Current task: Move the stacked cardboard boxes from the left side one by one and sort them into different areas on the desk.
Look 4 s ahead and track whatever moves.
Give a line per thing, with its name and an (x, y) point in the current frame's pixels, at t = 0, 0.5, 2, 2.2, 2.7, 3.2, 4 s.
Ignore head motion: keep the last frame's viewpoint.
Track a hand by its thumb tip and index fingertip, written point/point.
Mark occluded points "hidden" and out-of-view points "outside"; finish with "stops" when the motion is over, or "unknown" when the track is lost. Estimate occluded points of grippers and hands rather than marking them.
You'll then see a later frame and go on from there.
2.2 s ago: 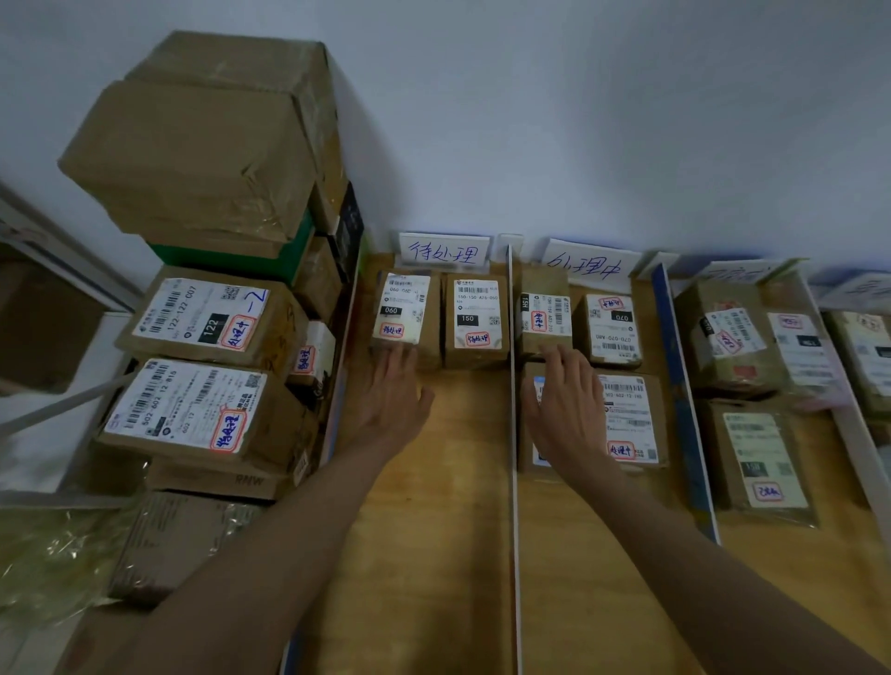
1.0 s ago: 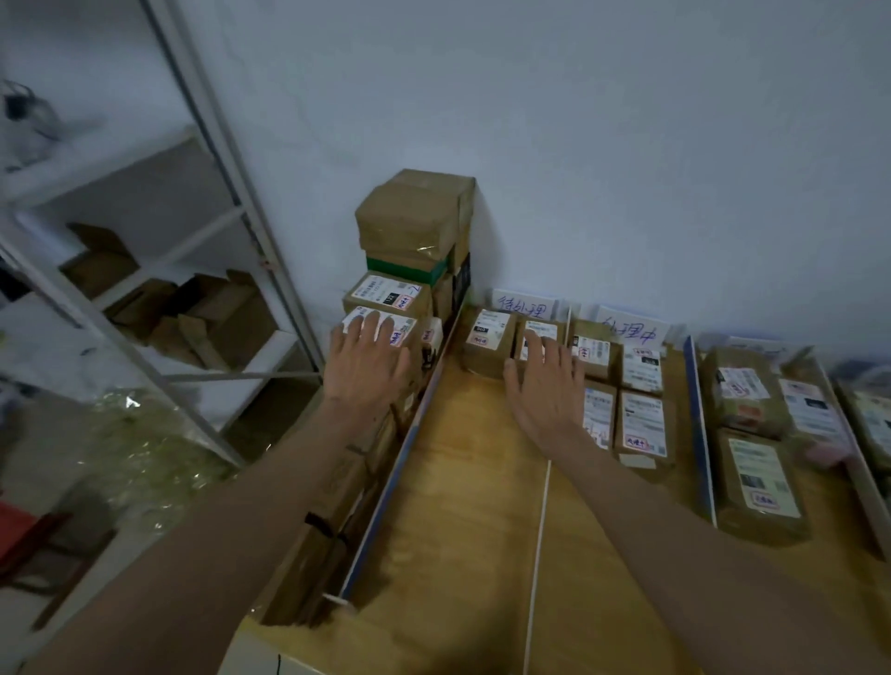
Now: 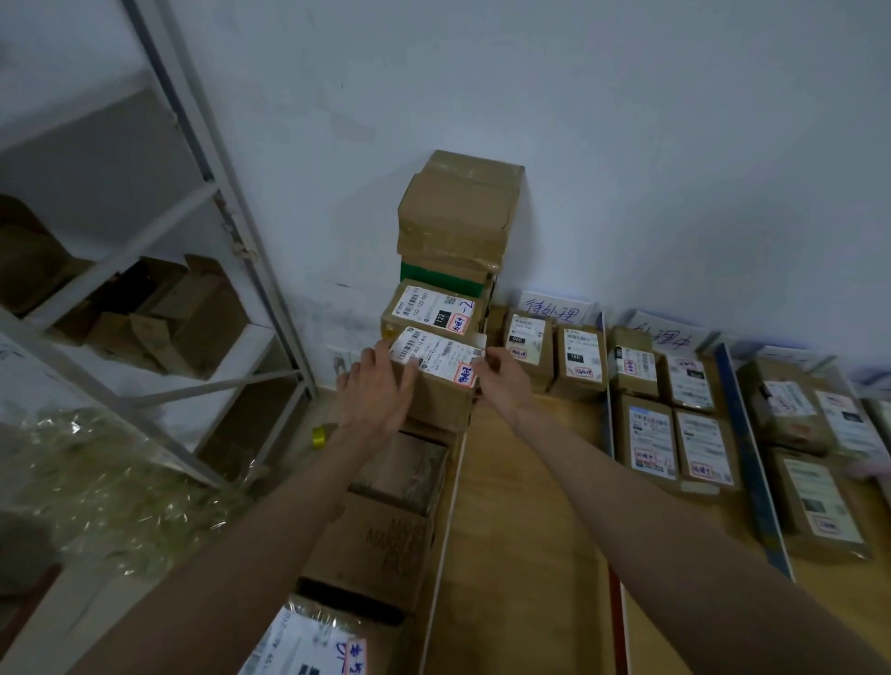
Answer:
brown box with white label and red-outlined sticker: (434, 373) (484, 409) (589, 423) stops
brown box marked 2-2-10: (320, 642) (320, 642) (320, 642) (320, 642) (320, 642) (320, 642) (360, 581)
left hand: (414, 357)/(390, 345) (466, 366)/(454, 336) (536, 409)/(520, 380) (538, 408)/(523, 378) (520, 442)/(498, 406) (428, 493)/(405, 440) (264, 655)/(243, 611)
right hand: (478, 357)/(485, 351) (516, 408)/(512, 417) (599, 425)/(610, 441) (607, 426)/(633, 428) (625, 447)/(636, 415) (584, 495)/(594, 453) outside/(395, 667)

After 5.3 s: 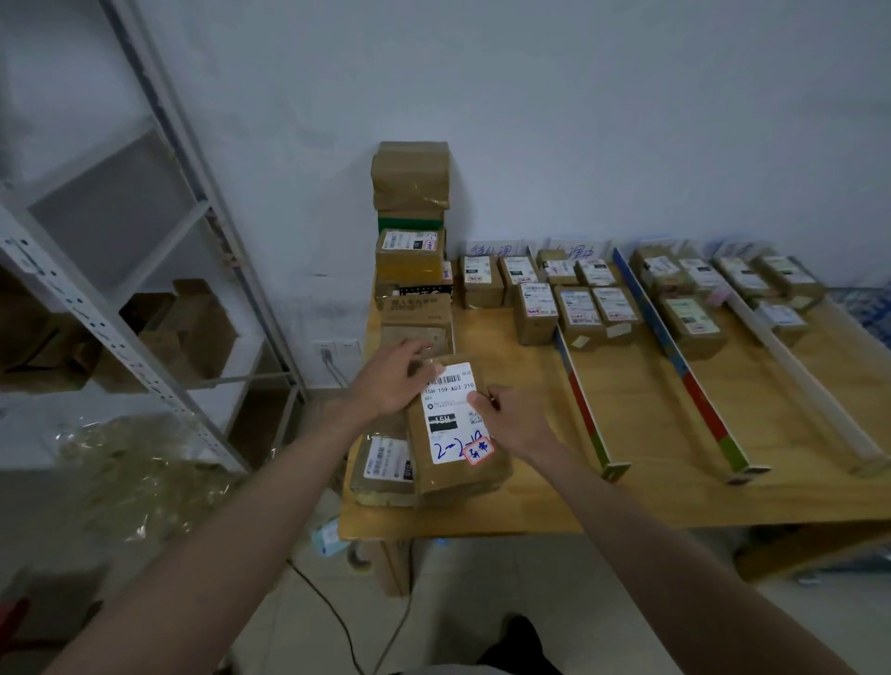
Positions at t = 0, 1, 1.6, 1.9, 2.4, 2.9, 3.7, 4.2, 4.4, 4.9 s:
brown box marked 2-2-10: (454, 429) (809, 466) (880, 413) (890, 384) (889, 343) (832, 323) stops
left hand: (440, 364)/(435, 342) (731, 412)/(695, 388) (817, 368)/(779, 355) (824, 345)/(791, 338) (830, 325)/(798, 320) (822, 315)/(791, 308) (816, 302)/(781, 300) (778, 315)/(747, 305) (744, 360)/(710, 351) (653, 428)/(610, 423)
right hand: (471, 391)/(475, 413) (843, 440)/(835, 460) outside outside outside (856, 304)/(860, 314) (851, 293)/(848, 297) (830, 286)/(811, 272) (799, 317)/(773, 305) (687, 366)/(668, 343)

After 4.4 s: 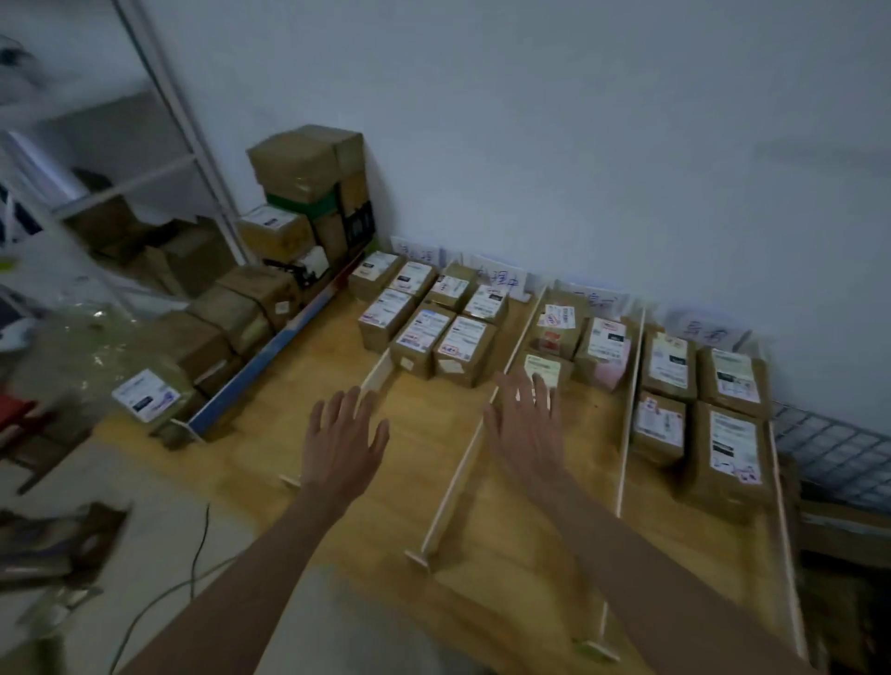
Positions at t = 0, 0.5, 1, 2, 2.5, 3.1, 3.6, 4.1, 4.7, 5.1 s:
brown box printed MAKE MAKEUP EASY: (188, 351) (188, 351) (188, 351) (196, 351) (160, 350) (130, 349) (126, 347) (180, 333) (277, 316) (315, 298)
left hand: (382, 423)/(367, 400) (183, 435)/(174, 417) (116, 359)/(113, 353) (149, 325)/(156, 324) (110, 319)/(126, 314) (78, 334)/(102, 303) (83, 331)/(109, 297) (148, 306)/(165, 293) (223, 294)/(232, 291) (257, 270)/(261, 270)
right hand: (491, 405)/(503, 384) (307, 402)/(321, 374) (226, 347)/(244, 329) (184, 337)/(200, 352) (144, 342)/(174, 336) (146, 332)/(176, 332) (119, 340)/(119, 357) (166, 335)/(163, 348) (270, 314)/(276, 334) (316, 292)/(322, 311)

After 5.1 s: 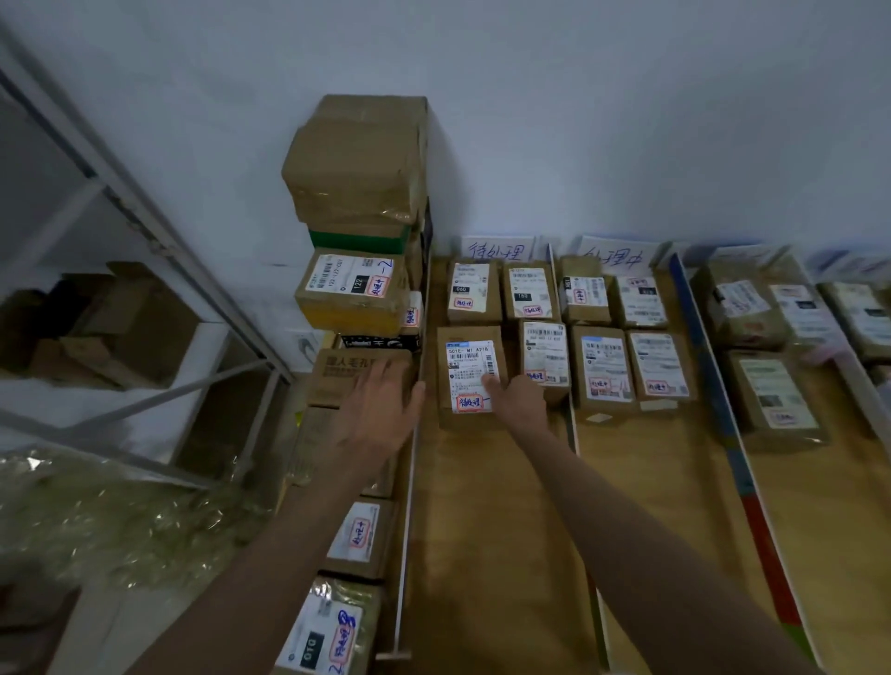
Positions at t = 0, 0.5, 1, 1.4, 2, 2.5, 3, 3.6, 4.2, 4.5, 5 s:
brown box printed MAKE MAKEUP EASY: (471, 376) (468, 370) (482, 359) stops
brown box with printed Chinese text: (356, 374) (356, 374) (356, 374) (356, 374) (355, 372) (342, 355) (350, 439) (330, 463) (433, 484) (507, 493) (582, 506)
left hand: (418, 381)/(407, 372) (400, 367)/(394, 354) (384, 377)/(377, 361) (339, 382)/(321, 362) (322, 372)/(314, 372) (301, 382)/(282, 361) (297, 441)/(288, 384) (304, 407)/(313, 383) (340, 449)/(343, 422) (401, 470)/(395, 440) (503, 492)/(480, 460)
right hand: (486, 372)/(493, 393) (482, 370)/(491, 385) (459, 418)/(469, 377) (433, 380)/(442, 381) (395, 387)/(396, 380) (377, 400)/(397, 363) (412, 391)/(417, 422) (323, 478)/(358, 472) (444, 494)/(457, 513) (524, 503)/(533, 534) (608, 513)/(616, 537)

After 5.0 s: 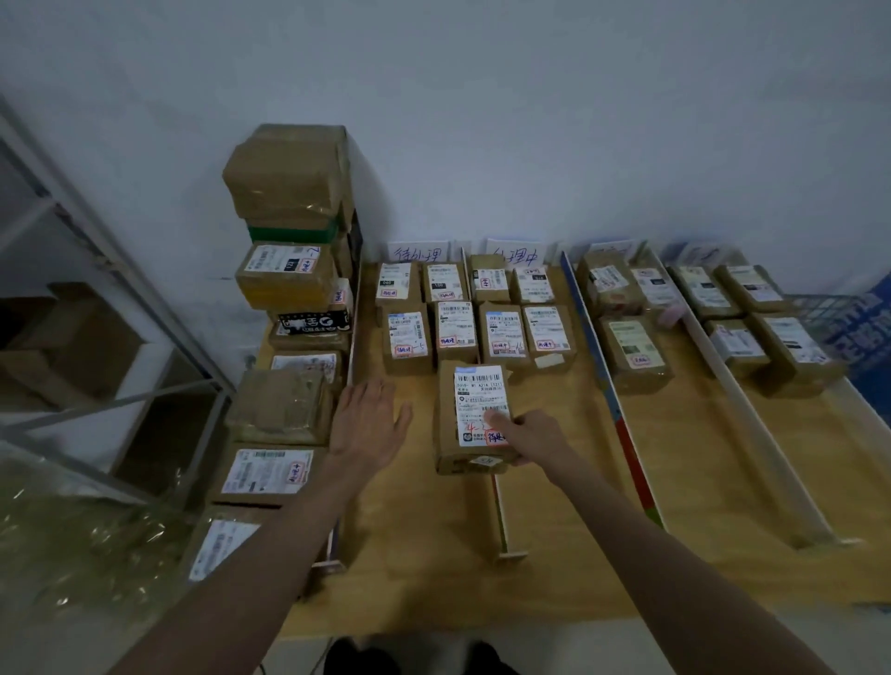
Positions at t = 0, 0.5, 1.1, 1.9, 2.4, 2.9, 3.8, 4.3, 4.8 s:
brown box with printed Chinese text: (473, 416) (453, 403) stops
taped box marked with a blue 8: (226, 547) (226, 547) (226, 547) (226, 547) (226, 547) (226, 547) (162, 604) (83, 542) (249, 455)
left hand: (406, 401)/(391, 387) (401, 403)/(383, 395) (400, 383)/(388, 372) (378, 402)/(364, 384) (279, 515)/(261, 490) (195, 549)/(178, 534) (153, 605)/(159, 617) (59, 538)/(63, 549) (232, 434)/(220, 449)
right hand: (488, 410)/(501, 436) (465, 397)/(473, 419) (460, 396)/(478, 404) (487, 384)/(499, 367) (416, 481)/(431, 458) (306, 534)/(321, 517) (198, 612)/(228, 595) (152, 495)/(179, 493) (333, 428)/(351, 419)

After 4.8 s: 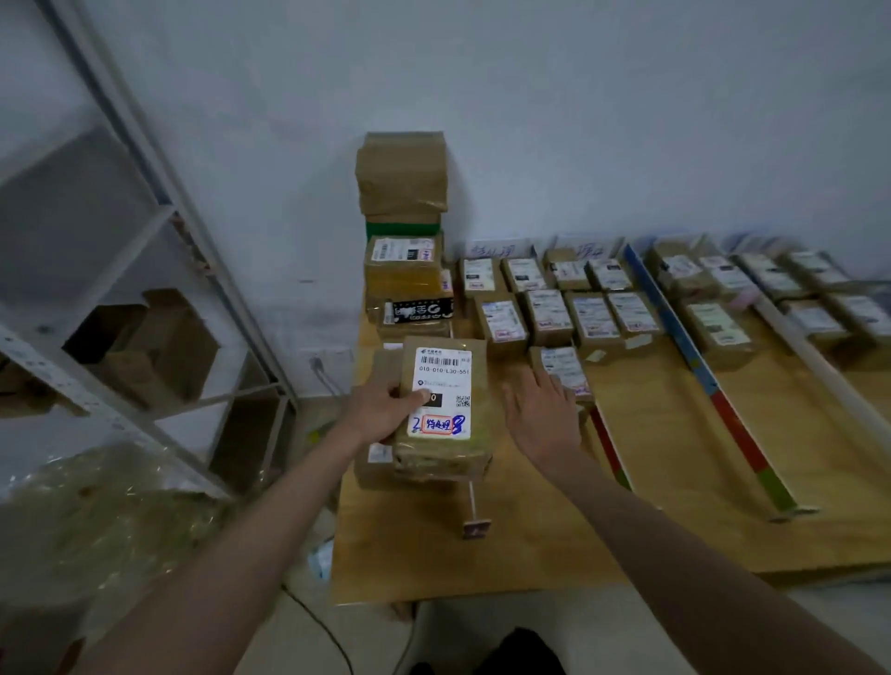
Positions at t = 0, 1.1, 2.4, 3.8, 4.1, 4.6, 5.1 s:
taped box marked with a blue 8: (444, 406) (507, 382) stops
yellow-taped box labelled 122: (404, 264) (404, 264) (404, 264) (399, 277) (410, 288) (512, 302) (633, 339)
left hand: (426, 389)/(418, 402) (499, 376)/(475, 375) (445, 311)/(418, 289) (376, 245)/(368, 254) (390, 243)/(385, 254) (457, 272)/(444, 267) (552, 312)/(535, 305)
right hand: (509, 384)/(516, 379) (579, 377)/(575, 371) (523, 300)/(528, 278) (426, 265)/(441, 272) (426, 272)/(428, 285) (533, 289)/(538, 314) (658, 335)/(656, 350)

